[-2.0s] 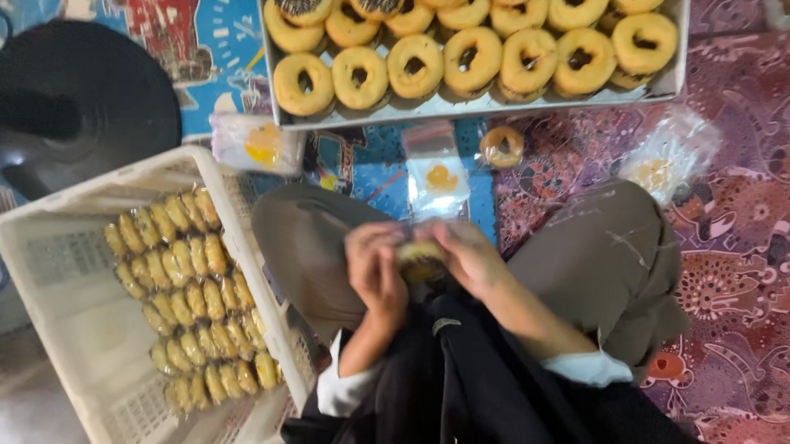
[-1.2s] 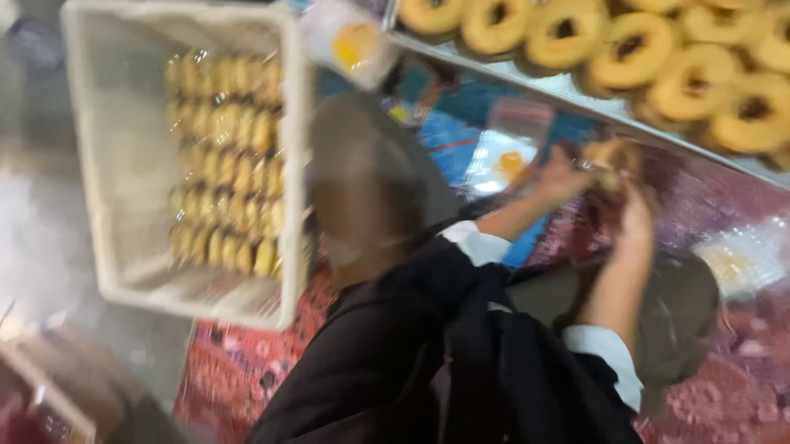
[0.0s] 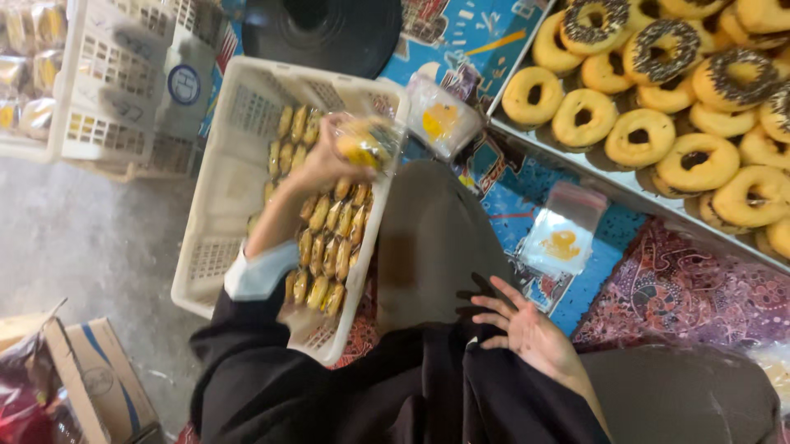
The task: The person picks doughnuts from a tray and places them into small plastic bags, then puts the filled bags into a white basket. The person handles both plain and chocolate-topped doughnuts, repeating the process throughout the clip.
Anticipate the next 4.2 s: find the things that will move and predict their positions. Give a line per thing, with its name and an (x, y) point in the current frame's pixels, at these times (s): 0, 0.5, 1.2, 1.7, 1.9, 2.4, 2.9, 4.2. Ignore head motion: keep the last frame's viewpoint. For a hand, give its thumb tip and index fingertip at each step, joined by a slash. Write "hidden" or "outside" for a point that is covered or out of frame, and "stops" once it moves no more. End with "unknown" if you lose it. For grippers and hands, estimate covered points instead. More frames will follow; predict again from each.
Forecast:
white plastic basket: (286, 207) (286, 207) (286, 207) (289, 181) stops
bagged doughnut: (352, 138) (318, 103) (310, 110) stops
bagged doughnut: (364, 143) (333, 106) (350, 119) stops
bagged doughnut: (377, 148) (383, 131) stops
chocolate-topped doughnut: (778, 113) (778, 113) (778, 113) (778, 113) (778, 113) (778, 113) (778, 113) (781, 198)
small clear plastic bag with yellow logo: hidden hidden hidden hidden (567, 232) (567, 232) (574, 226) (608, 202)
left hand: (374, 182)/(363, 127) (340, 114)/(320, 100) (365, 97)/(339, 67) (401, 160)/(384, 141) (400, 169)/(388, 151) (453, 160)/(435, 118) (556, 232)/(560, 188) (585, 156)/(622, 161)
right hand: (530, 301)/(488, 277) (539, 306)/(509, 282) (609, 317)/(587, 296) (596, 280)/(604, 268) (597, 277)/(602, 266) (564, 273)/(611, 252) (565, 273)/(605, 232) (741, 217)/outside

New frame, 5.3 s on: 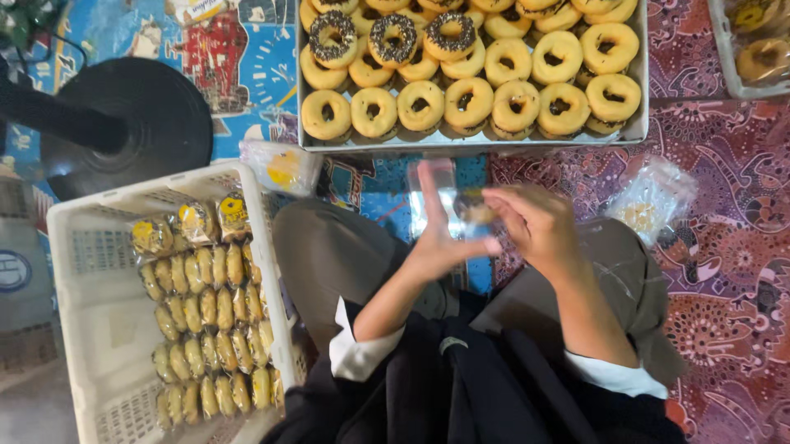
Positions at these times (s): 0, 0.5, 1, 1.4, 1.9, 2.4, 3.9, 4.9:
chocolate-topped doughnut: (475, 215) (466, 290) (427, 282) (350, 257) (475, 187) (484, 185) stops
chocolate-topped doughnut: (451, 35) (451, 35) (451, 35) (451, 35) (451, 35) (451, 35) (480, 223) (423, 266)
small clear plastic bag with yellow logo: (467, 212) (465, 284) (424, 275) (349, 255) (475, 188) (484, 185) stops
small clear plastic bag with yellow logo: hidden hidden hidden (418, 190) (418, 190) (419, 180) (472, 214) (423, 259)
left hand: (464, 200)/(456, 178) (471, 281)/(482, 275) (397, 251)/(404, 245) (340, 278)/(332, 272) (422, 223)/(407, 183) (418, 202)/(382, 173) (473, 218)/(477, 196) (395, 257)/(400, 256)
right hand: (495, 209)/(491, 196) (531, 237)/(521, 214) (438, 242)/(428, 241) (375, 253)/(383, 256) (467, 186)/(472, 180) (422, 198)/(415, 188) (502, 203)/(499, 195) (442, 247)/(432, 245)

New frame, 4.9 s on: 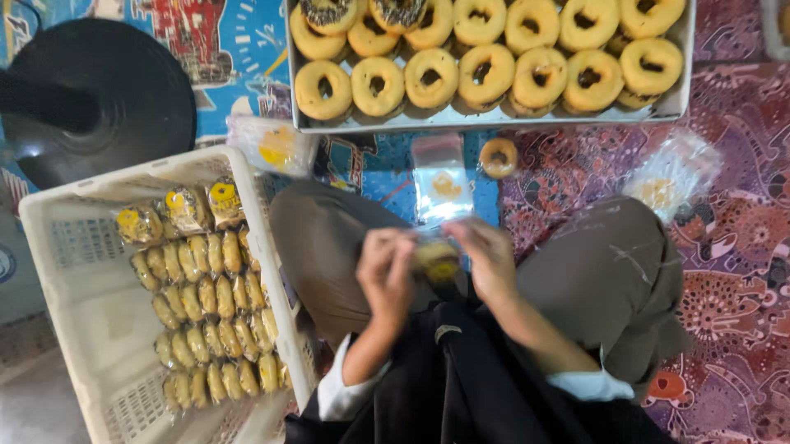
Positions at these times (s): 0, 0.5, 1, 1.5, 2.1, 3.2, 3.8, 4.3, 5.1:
chocolate-topped doughnut: (436, 259) (436, 208) (503, 155) stops
chocolate-topped doughnut: (397, 7) (397, 7) (397, 7) (397, 7) (451, 180) (476, 205) (499, 238) (531, 250) (454, 301)
small clear plastic bag with yellow logo: (436, 253) (436, 204) (503, 155) stops
small clear plastic bag with yellow logo: (441, 179) (441, 179) (434, 197) (376, 200) (379, 160) (457, 186) (496, 229) (529, 245) (453, 291)
left hand: (405, 249)/(410, 247) (404, 258)/(391, 231) (424, 204)/(413, 155) (348, 186)/(377, 182) (337, 147)/(368, 126) (453, 180)/(472, 158) (469, 206)/(482, 199) (520, 243)/(529, 231) (427, 256)/(444, 255)
right hand: (455, 236)/(444, 233) (454, 209)/(457, 195) (417, 173)/(417, 162) (402, 224)/(394, 202) (437, 197)/(529, 89) (482, 232)/(576, 168) (529, 208)/(525, 192) (562, 243)/(551, 230) (469, 256)/(457, 254)

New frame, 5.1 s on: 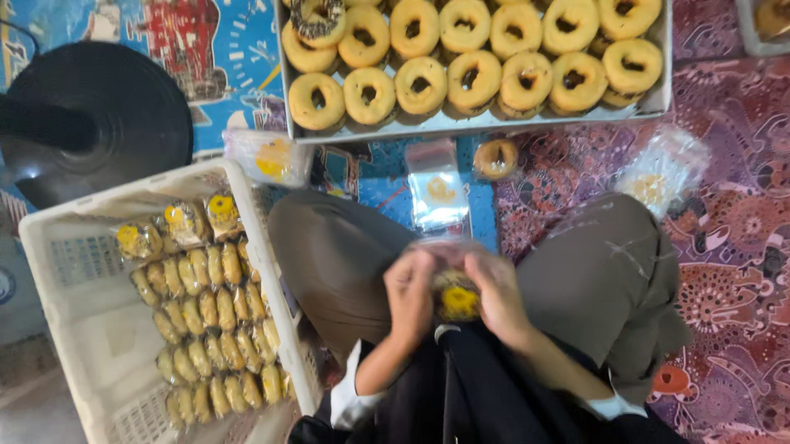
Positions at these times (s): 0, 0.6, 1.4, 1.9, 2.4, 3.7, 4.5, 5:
chocolate-topped doughnut: hidden hidden (418, 280) (378, 380) (246, 259) stops
chocolate-topped doughnut: (496, 158) (496, 158) (428, 255) (380, 357) (241, 267) (209, 267) stops
chocolate-topped doughnut: (456, 296) (477, 186) (440, 238) (382, 337) (233, 279) (165, 274) (168, 281) (168, 281)
small clear plastic bag with yellow logo: (454, 286) (477, 186) hidden hidden hidden hidden hidden hidden
left hand: (428, 251)/(444, 249) (454, 203)/(447, 189) (409, 281)/(388, 249) (370, 394)/(365, 325) (251, 266)/(230, 257) (170, 238)/(162, 238) (417, 191)/(399, 182) (440, 190)/(416, 148)
right hand: (469, 251)/(458, 249) (487, 191)/(490, 182) (438, 222)/(415, 229) (377, 307)/(361, 325) (398, 290)/(372, 296) (423, 267)/(400, 269) (478, 200)/(474, 181) (428, 179)/(428, 164)

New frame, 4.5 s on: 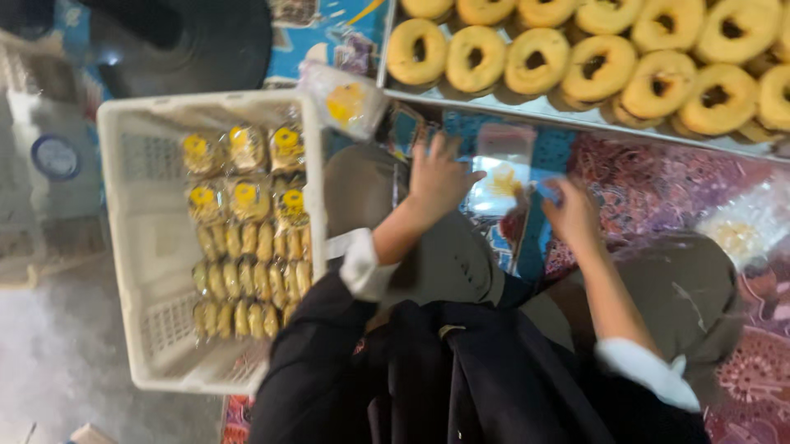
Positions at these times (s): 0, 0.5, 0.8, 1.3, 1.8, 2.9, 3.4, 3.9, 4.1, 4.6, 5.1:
chocolate-topped doughnut: outside outside outside (474, 45) (532, 176) (519, 282) (389, 253) (583, 160) (580, 170) stops
small clear plastic bag with yellow logo: (501, 173) (500, 188) (425, 159) (383, 118) (526, 166) (519, 276) (389, 253) (583, 160) (580, 170) stops
small clear plastic bag with yellow logo: hidden hidden hidden hidden hidden hidden (504, 180) (504, 180) (503, 186) (477, 169) (482, 149)
left hand: (476, 178)/(459, 164) (496, 182)/(484, 131) (398, 144)/(431, 138) (356, 111)/(384, 86) (526, 160)/(538, 153) (520, 247)/(548, 232) (373, 268)/(371, 264) (492, 189)/(488, 138) (486, 187)/(492, 136) (450, 149)/(472, 147) (458, 133)/(486, 129)
right hand: (537, 204)/(539, 183) (487, 167)/(491, 151) (451, 223)/(448, 192) (459, 87)/outside (530, 221)/(642, 153) (510, 286)/(509, 257) (411, 257)/(411, 255) (560, 161)/(564, 148) (493, 162)/(490, 146) (503, 220)/(500, 186) outside

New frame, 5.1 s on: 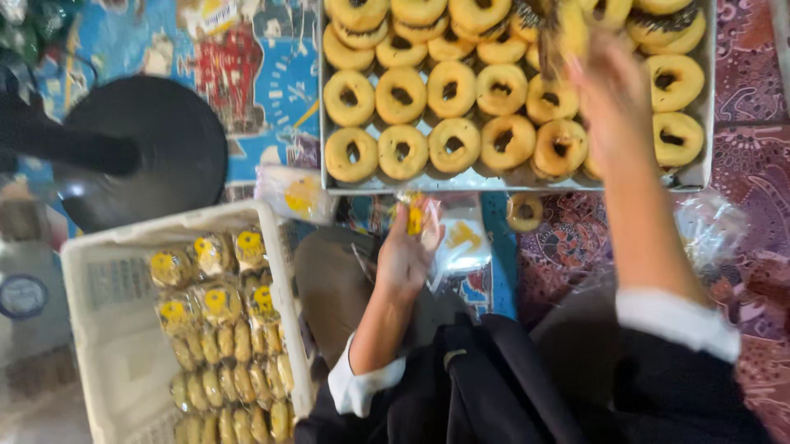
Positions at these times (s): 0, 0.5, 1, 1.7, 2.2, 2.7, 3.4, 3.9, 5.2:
chocolate-topped doughnut: (565, 37) (480, 287) (491, 274) (488, 407) (432, 338) (391, 287) (537, 210) stops
chocolate-topped doughnut: hidden hidden hidden hidden hidden hidden (525, 24) (525, 24) (482, 272)
small clear plastic bag with yellow logo: (420, 222) (462, 249) (481, 264) (487, 392) (433, 332) (391, 286) (537, 210) stops
small clear plastic bag with yellow logo: hidden hidden hidden (454, 237) (454, 237) (454, 237) (454, 237) (466, 250) (470, 241)
left hand: (397, 211)/(421, 202) (473, 248)/(463, 216) (489, 263)/(492, 244) (487, 341)/(504, 336) (502, 373)/(523, 372) (372, 319)/(373, 320) (455, 247)/(444, 202) (456, 235)/(425, 197) (470, 235)/(470, 212)
right hand: (566, 77)/(558, 64) (512, 267)/(496, 243) (504, 292)/(533, 256) (569, 310)/(569, 301) (562, 346)/(543, 306) (426, 298)/(422, 292) (502, 211)/(505, 199) (455, 232)/(452, 219) (528, 279)/(517, 261)

